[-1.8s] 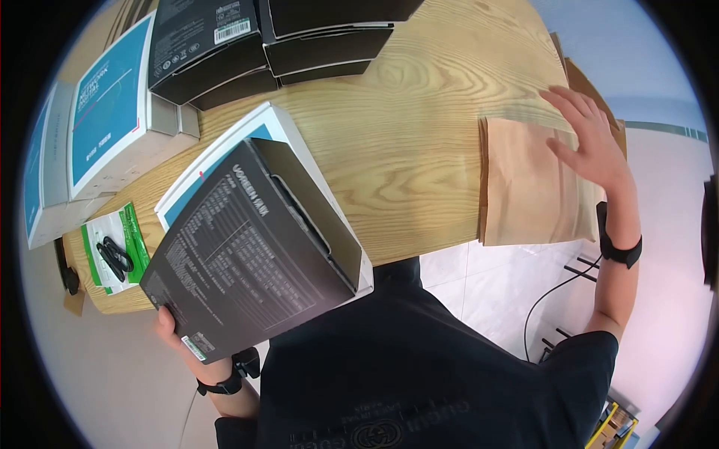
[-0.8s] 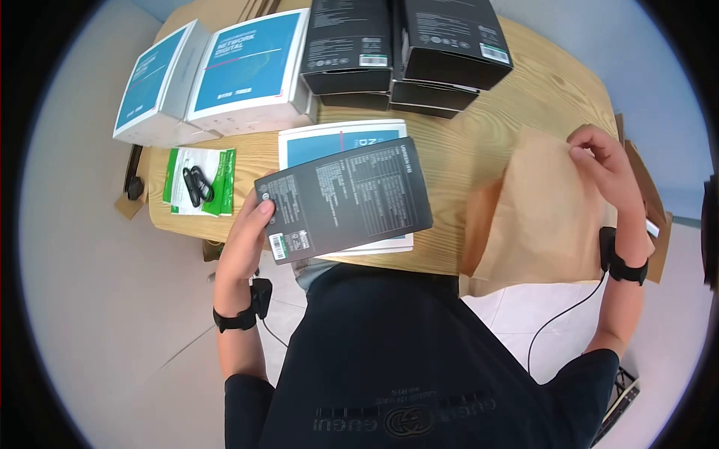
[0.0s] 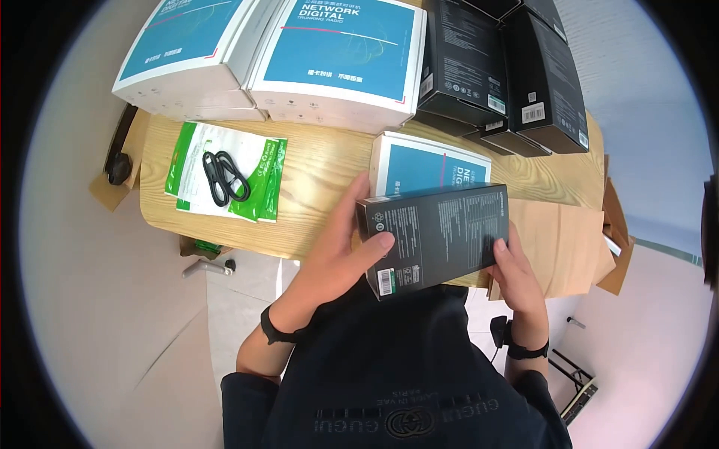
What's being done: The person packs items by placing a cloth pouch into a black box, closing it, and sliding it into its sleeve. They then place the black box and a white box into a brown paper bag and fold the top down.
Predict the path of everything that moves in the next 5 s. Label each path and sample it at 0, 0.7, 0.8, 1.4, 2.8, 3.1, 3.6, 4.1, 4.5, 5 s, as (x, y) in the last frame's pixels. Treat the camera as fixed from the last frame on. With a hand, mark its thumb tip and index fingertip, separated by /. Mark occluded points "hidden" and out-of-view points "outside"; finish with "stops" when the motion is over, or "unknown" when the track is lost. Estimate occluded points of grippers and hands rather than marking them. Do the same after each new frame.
black UGREEN box: (436, 238) (409, 224) (404, 222) (407, 213) stops
white and blue Network Digital box: (431, 168) (410, 161) (407, 158) (409, 144) stops
brown paper bag: (553, 247) (553, 247) (553, 247) (549, 253) (563, 257) (546, 275) (524, 263) (508, 250) (512, 250) (530, 281)
left hand: (386, 237)/(358, 179) (343, 224)/(313, 168) (340, 229)/(314, 181) (486, 380)/(494, 361) (512, 308)/(528, 295) (533, 311)/(548, 296) (533, 314)/(546, 302) (539, 309)/(551, 300) (538, 305)/(549, 296) (533, 302)/(545, 292)
right hand: (499, 238)/(485, 213) (502, 263)/(509, 220) (513, 273)/(528, 234) (492, 267)/(509, 254) (564, 300)/(565, 295) (540, 328)/(542, 330) (577, 347)/(596, 326) (585, 268)/(576, 261) (594, 279)/(603, 262) (547, 245)/(541, 243)

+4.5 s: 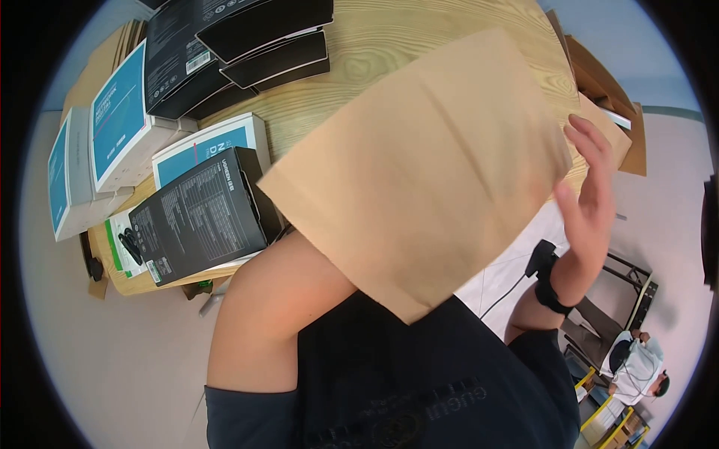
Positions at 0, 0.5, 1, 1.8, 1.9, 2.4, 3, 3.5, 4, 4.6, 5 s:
black UGREEN box: (200, 216) (200, 216) (200, 216) (204, 220) (203, 223) (240, 227) (320, 248) (254, 297) (271, 259) (267, 235) (256, 243)
white and blue Network Digital box: (208, 145) (208, 145) (208, 145) (208, 149) (206, 150) (235, 160) (308, 168) (266, 211) (279, 170) (265, 157) (250, 166)
brown paper bag: (418, 174) (426, 216) (444, 153) (433, 123) (433, 121) (427, 121) (458, 134) (452, 122) (438, 146) (404, 113) (402, 111)
left hand: (489, 238)/(505, 219) (467, 239)/(484, 219) (391, 274)/(413, 247) (148, 244)/(172, 221) (156, 253)/(174, 223) (208, 273)/(202, 234) (281, 291)/(258, 233) (205, 331)/(225, 284) (220, 297)/(245, 245) (222, 277)/(240, 231) (216, 290)/(231, 247)
right hand: (555, 171)/(563, 134) (360, 160)/(354, 161) (417, 31)/(413, 38) (394, 7)/(399, 16) (397, 6)/(401, 15) (392, 13)/(393, 18) (423, 28)/(423, 34) (424, 12)/(426, 16) (390, 45)/(392, 52) (402, 239)/(346, 209) (383, 214)/(355, 203)

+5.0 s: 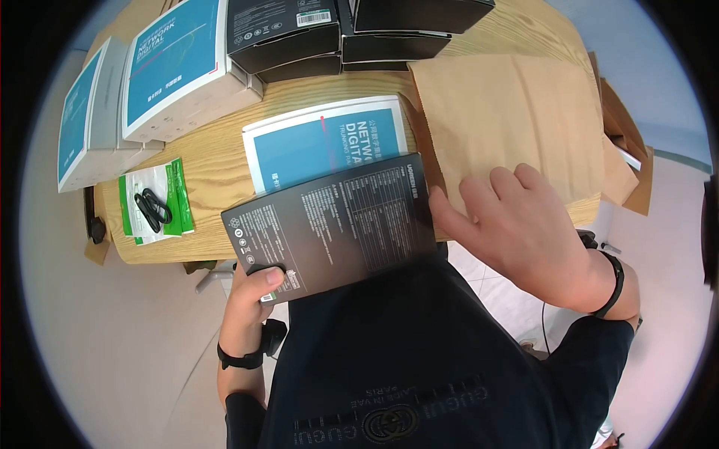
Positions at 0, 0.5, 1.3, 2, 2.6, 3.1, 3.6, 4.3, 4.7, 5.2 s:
black UGREEN box: (331, 227) (328, 231) (330, 236) (331, 180) (360, 164) (384, 189) (426, 196) hidden hidden hidden
white and blue Network Digital box: (327, 144) (323, 144) (336, 141) (318, 99) (346, 87) (377, 107) (404, 109) (424, 161) (430, 170) (432, 198)
brown paper bag: (508, 135) (507, 138) (501, 130) (518, 135) (528, 137) (527, 147) (512, 142) (516, 142) (520, 144) (512, 144)
left hand: (273, 273)/(285, 226) (265, 276)/(281, 227) (243, 263)/(274, 217) (245, 218)/(282, 180) (255, 217)/(305, 178) (326, 220)/(342, 183) (380, 202)/(366, 160) (373, 143)/(383, 96) (431, 101)/(433, 76) (411, 111)/(408, 117)
right hand: (477, 219)/(458, 204) (481, 215)/(467, 206) (496, 273)/(494, 278) (492, 294)/(488, 290) (507, 271)/(505, 261) (519, 277)/(516, 256) (594, 151)/(574, 145) (507, 257)/(518, 233) (446, 243)/(468, 218) (480, 247)/(482, 231)

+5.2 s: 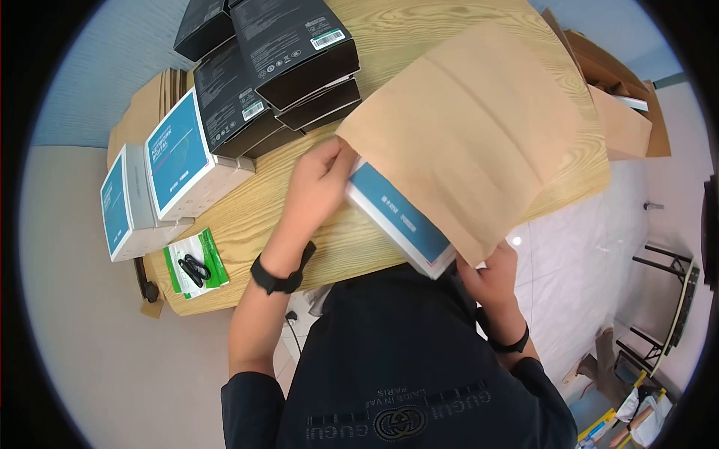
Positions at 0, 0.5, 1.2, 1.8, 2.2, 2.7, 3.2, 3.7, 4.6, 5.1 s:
black UGREEN box: hidden hidden hidden hidden (501, 22) (487, 36) (494, 93) (492, 100) (489, 54) (491, 61)
white and blue Network Digital box: (399, 217) (519, 86) (501, 19) (522, 68) (501, 89) (472, 100) (471, 198) (477, 179) (474, 132) (473, 164)
brown paper bag: (466, 140) (490, 133) (497, 96) (496, 128) (497, 151) (492, 178) (483, 169) (473, 174) (480, 181) (477, 173)
left hand: (352, 150)/(357, 155) outside/(294, 51) (405, 42)/(365, 14) (434, 133)/outside (439, 197)/outside (421, 221)/(337, 61) (378, 95)/(359, 44) (307, 118)/(330, 91) (378, 124)/(395, 80) (397, 178)/(378, 111)
right hand: (460, 249)/(456, 233) (652, 149)/(631, 128) (624, 145)/(594, 43) (615, 199)/(636, 48) (633, 238)/(617, 49) (635, 134)/(588, 30) (581, 254)/(558, 117) (573, 227)/(568, 113) unknown

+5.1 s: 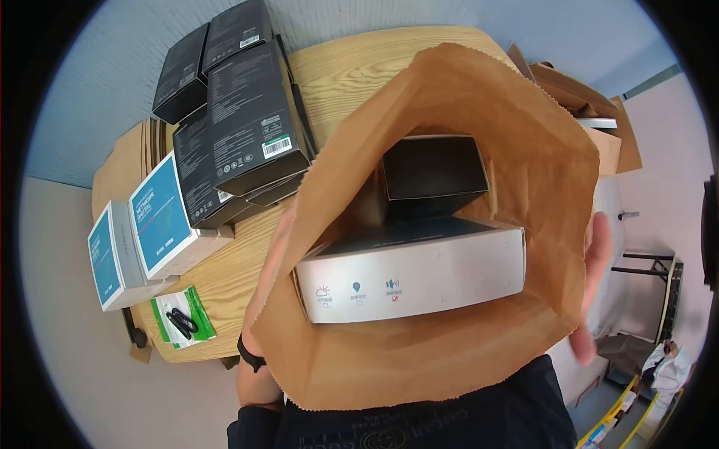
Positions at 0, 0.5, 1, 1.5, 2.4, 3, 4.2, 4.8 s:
black UGREEN box: (434, 175) (433, 172) (432, 179) (428, 194) (418, 213) hidden (372, 277) (372, 277)
white and blue Network Digital box: (413, 272) (421, 254) (421, 239) (416, 257) (399, 275) hidden (368, 348) hidden
brown paper bag: (427, 258) (422, 255) (423, 251) (419, 267) (412, 262) (371, 308) (408, 298) (379, 318)
left hand: (356, 273)/(337, 215) (363, 310)/(312, 200) (341, 278)/(318, 209) (298, 232)/(294, 235) (282, 224)/(348, 194) (229, 275)/(330, 247) (273, 308)/(249, 293) (310, 333)/(290, 305)
right hand: (596, 353)/(599, 189) (551, 277)/(561, 200) (581, 206)/(565, 171) (533, 215)/(518, 190) (483, 213)/(472, 197) (447, 236)/(432, 231) (431, 87)/(422, 78) (457, 286)/(482, 187)

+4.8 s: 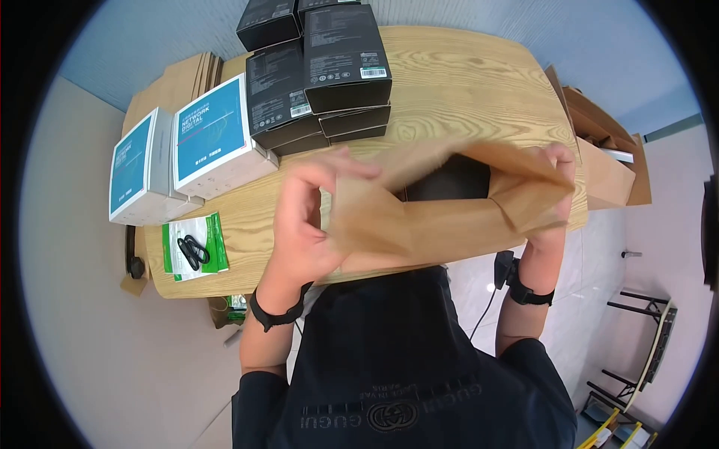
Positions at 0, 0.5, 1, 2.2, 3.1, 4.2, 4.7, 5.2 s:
brown paper bag: (449, 219) (435, 216) (426, 210) (429, 198) (426, 208) (435, 219) (450, 211) (428, 219)
left hand: (382, 223)/(370, 192) (371, 228)/(391, 210) (367, 233)/(388, 212) (331, 244)/(358, 194) (366, 210)/(368, 193) (377, 325)/(410, 240) (410, 338)/(424, 237) (351, 279)/(296, 162)
right hand: (514, 203)/(532, 135) (508, 223)/(494, 224) (513, 229)/(503, 226) (495, 216)/(486, 185) (494, 221)/(492, 210) (502, 243)/(488, 218) (531, 282)/(498, 204) (473, 238)/(486, 171)

